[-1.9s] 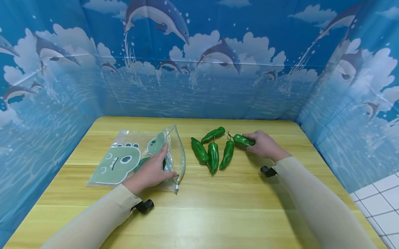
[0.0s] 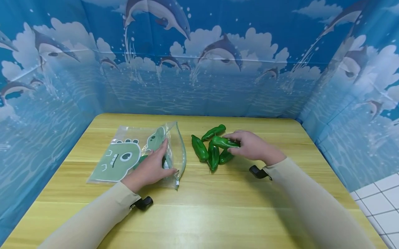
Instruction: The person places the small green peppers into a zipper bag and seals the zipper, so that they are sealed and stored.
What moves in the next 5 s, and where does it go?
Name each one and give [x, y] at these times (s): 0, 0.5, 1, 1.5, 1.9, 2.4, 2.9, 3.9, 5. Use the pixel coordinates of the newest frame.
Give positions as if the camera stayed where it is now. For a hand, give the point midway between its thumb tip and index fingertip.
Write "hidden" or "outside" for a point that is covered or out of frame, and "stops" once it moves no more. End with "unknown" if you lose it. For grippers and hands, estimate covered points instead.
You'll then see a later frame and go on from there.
small green pepper: [224, 143] [194, 155] [184, 161] [181, 161] [181, 161] [179, 162] [180, 162] [176, 161] [173, 161]
right hand: [232, 143] [202, 156] [192, 161] [189, 162] [189, 162] [185, 161] [191, 162] [187, 160] [186, 160]

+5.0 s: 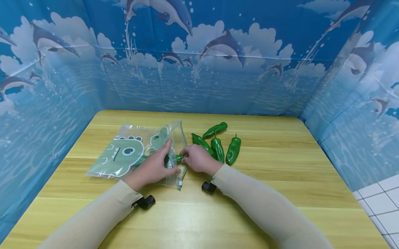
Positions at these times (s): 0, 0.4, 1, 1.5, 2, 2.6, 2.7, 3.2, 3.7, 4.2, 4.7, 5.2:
right hand: [187, 158] [187, 159] [185, 161] [185, 160] [186, 159] [219, 136] [227, 135] [239, 140] [241, 141] [243, 148] stops

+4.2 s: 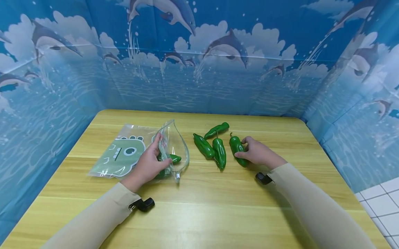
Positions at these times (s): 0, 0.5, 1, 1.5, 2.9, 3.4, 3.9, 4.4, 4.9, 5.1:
small green pepper: [239, 151] [237, 146] [237, 145] [237, 133] [196, 143] [189, 141] [186, 151] [176, 151] stops
right hand: [244, 149] [244, 149] [245, 147] [246, 135] [209, 144] [203, 144] [198, 151] [189, 153] [187, 153] [187, 151]

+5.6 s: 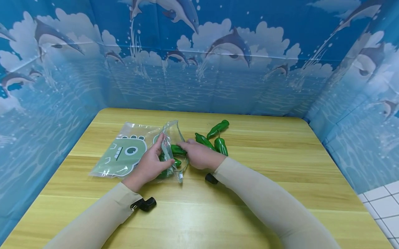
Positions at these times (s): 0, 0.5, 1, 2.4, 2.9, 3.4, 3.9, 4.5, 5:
right hand: [189, 148] [189, 148] [188, 148] [184, 150] [184, 148] [184, 147] [182, 146] [190, 139] [202, 135]

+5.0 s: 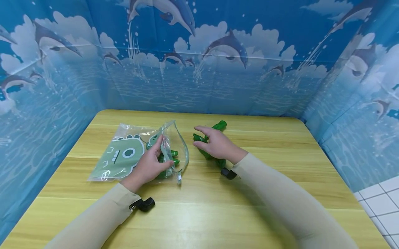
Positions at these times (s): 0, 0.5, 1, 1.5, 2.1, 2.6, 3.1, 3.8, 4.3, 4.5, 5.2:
small green pepper: [221, 162] [221, 162] [221, 162] [219, 154] [220, 153] [223, 153] [227, 149] stops
right hand: [200, 135] [208, 136] [215, 139] [219, 142] [222, 146] [223, 147] [229, 147] stops

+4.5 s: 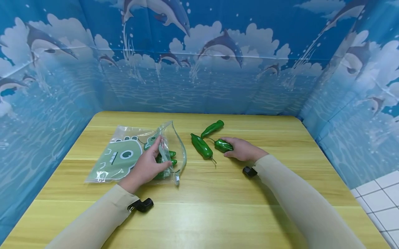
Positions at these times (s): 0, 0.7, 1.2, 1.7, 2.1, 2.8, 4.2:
small green pepper: [224, 146] [224, 147] [225, 145] [226, 139] [222, 138] [204, 146] [192, 153]
right hand: [228, 146] [228, 147] [228, 146] [229, 140] [226, 139] [209, 147] [198, 152]

